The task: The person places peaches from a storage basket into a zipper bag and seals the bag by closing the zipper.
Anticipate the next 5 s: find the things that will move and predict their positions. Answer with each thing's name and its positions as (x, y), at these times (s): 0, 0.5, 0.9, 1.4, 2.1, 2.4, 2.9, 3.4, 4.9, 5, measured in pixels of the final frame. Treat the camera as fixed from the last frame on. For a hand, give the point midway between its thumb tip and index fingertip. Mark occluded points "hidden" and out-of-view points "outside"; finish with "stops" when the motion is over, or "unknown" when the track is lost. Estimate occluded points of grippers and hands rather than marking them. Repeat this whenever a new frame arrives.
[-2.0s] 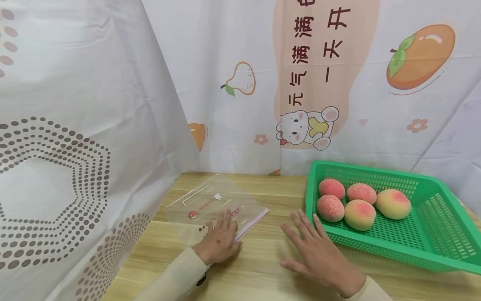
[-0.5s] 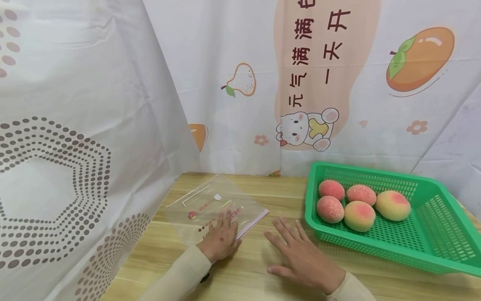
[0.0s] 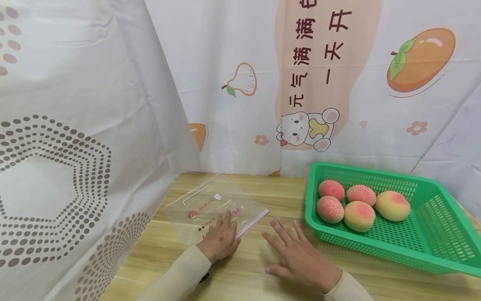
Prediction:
clear zipper bag with pink seal: (216, 214) (216, 213) (216, 214) (218, 219) (218, 223) (218, 223) (219, 222) (220, 220) (224, 206) (224, 205)
left hand: (235, 236) (231, 234) (233, 234) (233, 232) (236, 230) (236, 228) (235, 226) (232, 219) (217, 197) (215, 196)
right hand: (263, 254) (260, 255) (260, 255) (258, 254) (252, 256) (248, 255) (242, 255) (246, 256) (252, 257) (253, 256)

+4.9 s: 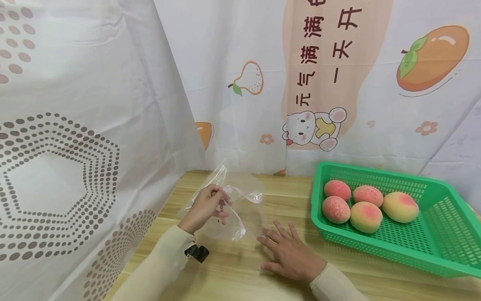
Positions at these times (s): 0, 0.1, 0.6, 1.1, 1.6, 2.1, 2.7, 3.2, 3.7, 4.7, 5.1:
left hand: (223, 196) (221, 195) (214, 191) (212, 191) (217, 190) (230, 191) (235, 189) (234, 188) stops
right hand: (258, 256) (258, 254) (261, 252) (266, 247) (267, 240) (265, 236) (267, 231) (279, 227) (294, 215) (319, 196) (330, 188)

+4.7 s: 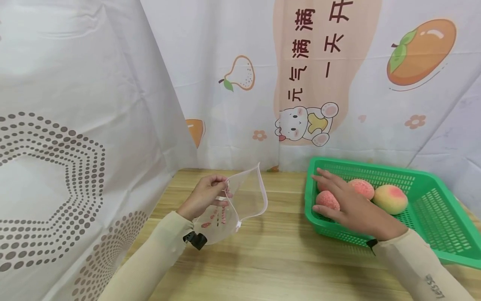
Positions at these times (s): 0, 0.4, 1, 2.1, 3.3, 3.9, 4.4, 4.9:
large yellow and pink peach: (390, 199) (390, 199) (390, 199) (390, 199) (390, 199) (390, 199) (393, 202) (400, 198)
right hand: (313, 193) (324, 184) (354, 169) (385, 168) (404, 183) (398, 192) (394, 195) (401, 192)

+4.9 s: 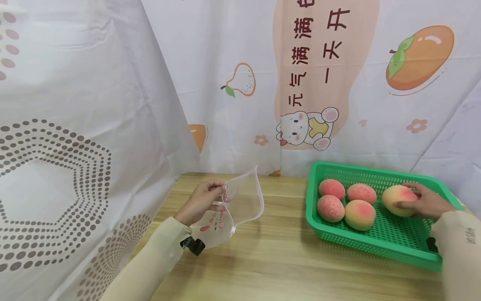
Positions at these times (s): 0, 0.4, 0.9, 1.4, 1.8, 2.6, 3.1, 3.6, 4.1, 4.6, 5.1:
large yellow and pink peach: (400, 201) (405, 196) (397, 193) (393, 188) (391, 185) (380, 179) (367, 178) (352, 177) (339, 178) (327, 178) (313, 183)
right hand: (403, 196) (408, 191) (399, 189) (395, 184) (393, 180) (382, 175) (369, 175) (352, 174) (338, 175) (324, 176) (310, 182)

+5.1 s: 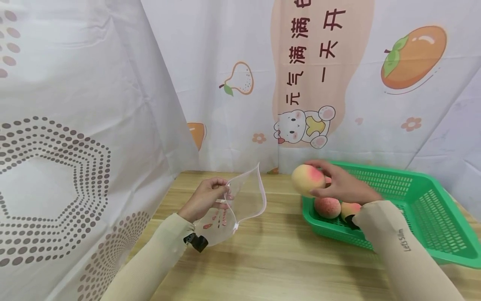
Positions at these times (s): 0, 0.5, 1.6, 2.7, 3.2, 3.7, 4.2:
large yellow and pink peach: (309, 180) (298, 183) (278, 190) (267, 194) (244, 214) (237, 210) (233, 203)
left hand: (227, 189) (228, 190) (229, 190) (231, 190) (232, 186) (229, 184) (227, 170)
right hand: (306, 179) (295, 183) (274, 191) (263, 196) (260, 188) (277, 189) (294, 188)

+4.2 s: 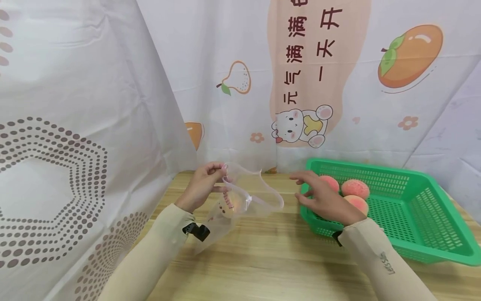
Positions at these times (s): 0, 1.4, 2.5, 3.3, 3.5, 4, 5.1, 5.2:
large yellow and pink peach: (231, 203) (222, 204) stops
right hand: (292, 188) (319, 183) (344, 170) (350, 171) (351, 171) (355, 173) (368, 175) (367, 175)

